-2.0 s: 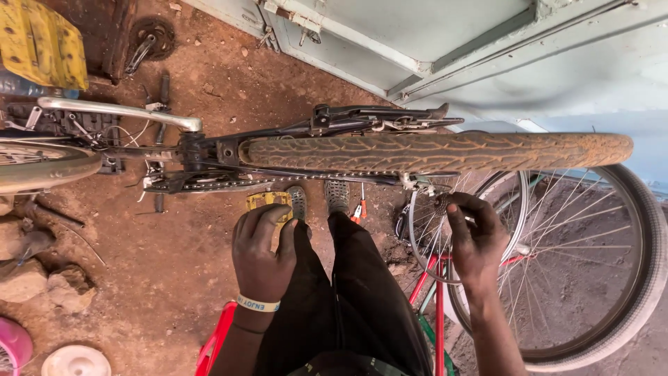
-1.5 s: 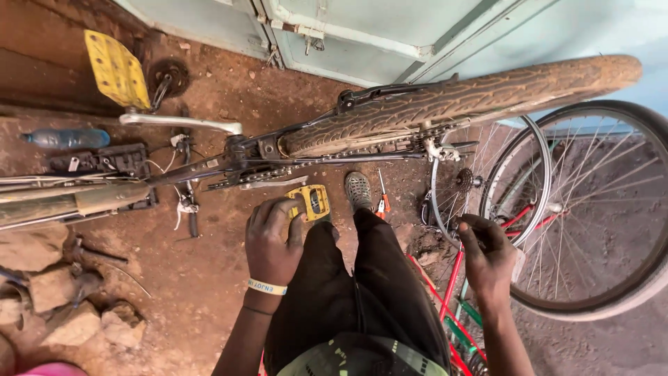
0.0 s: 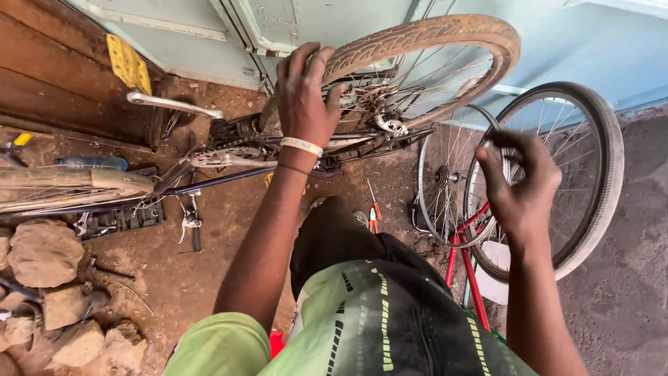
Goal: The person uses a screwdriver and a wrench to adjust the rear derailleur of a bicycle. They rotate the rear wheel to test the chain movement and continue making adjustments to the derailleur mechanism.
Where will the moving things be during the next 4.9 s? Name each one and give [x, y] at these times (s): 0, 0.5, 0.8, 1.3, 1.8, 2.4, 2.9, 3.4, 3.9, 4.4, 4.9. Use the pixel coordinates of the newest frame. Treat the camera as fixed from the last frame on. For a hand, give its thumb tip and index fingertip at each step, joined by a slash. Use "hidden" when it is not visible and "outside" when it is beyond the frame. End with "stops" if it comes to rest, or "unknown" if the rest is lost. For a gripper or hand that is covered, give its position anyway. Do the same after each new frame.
bicycle rear wheel with muddy tire: [388, 86] [384, 76] [379, 76] [395, 99] [398, 93] [387, 83] [397, 108] [387, 88] [397, 110] [388, 85] [399, 81]
left hand: [339, 83]/[330, 50] [325, 79]/[324, 56] [323, 69]/[322, 44] [256, 117]/[243, 101] [297, 93]/[280, 86] [284, 119]/[264, 108] [268, 146]/[254, 137] [295, 185]/[281, 183] [291, 176]/[282, 173] [297, 71]/[289, 65] [313, 58]/[307, 62]
right hand: [477, 149]/[489, 134] [426, 34]/[452, 7] [436, 31]/[462, 3] [515, 32]/[525, 7] outside/[487, 7] [389, 40]/[399, 21] [526, 58]/[532, 41] [435, 15]/[435, 9] [534, 37]/[542, 22] [486, 8]/[489, 7] [498, 8]/[498, 7]

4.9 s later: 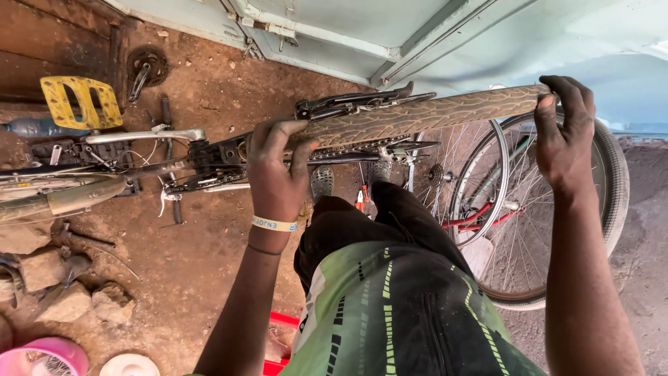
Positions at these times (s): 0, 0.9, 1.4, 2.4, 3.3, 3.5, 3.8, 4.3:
bicycle rear wheel with muddy tire: [409, 118] [412, 118] [398, 119] [398, 119] [398, 119] [398, 119] [360, 134] [347, 140]
left hand: [314, 139]/[306, 130] [309, 146]/[295, 137] [370, 165]/[370, 148] [374, 154]/[377, 145] [347, 180]/[342, 168] [337, 177]/[335, 167] [268, 169]/[254, 158] [263, 150]/[248, 139]
right hand: [546, 101]/[543, 79] [549, 114]/[557, 97] [385, 155]/[405, 138] [387, 159]/[404, 139] [455, 196]/[462, 192] [453, 175]/[459, 170] [402, 144]/[423, 124] [417, 126]/[427, 101]

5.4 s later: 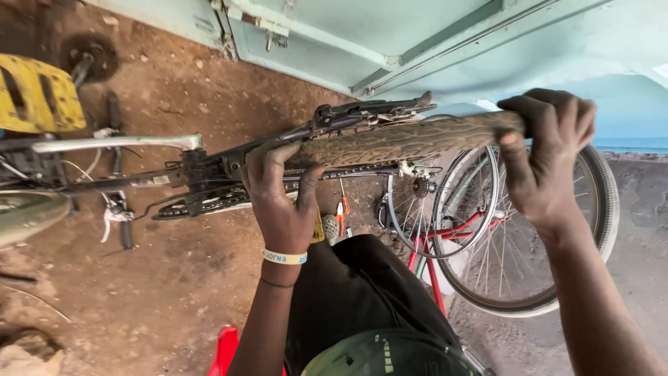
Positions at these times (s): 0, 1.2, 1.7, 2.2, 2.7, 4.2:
bicycle rear wheel with muddy tire: [417, 139] [443, 132] [445, 139] [452, 144] [437, 131] [437, 131]
yellow pedal with crank arm: [315, 226] [315, 226] [315, 226] [315, 226] [315, 226] [234, 221]
left hand: [321, 162]/[299, 148] [320, 161]/[300, 145] [321, 160]/[302, 144] [260, 236]/[225, 221] [309, 234]/[298, 229] outside
right hand: [507, 136]/[509, 104] [516, 158]/[536, 113] [521, 160]/[542, 116] [617, 142]/[611, 98] [527, 182]/[526, 174] [226, 366]/[266, 297]

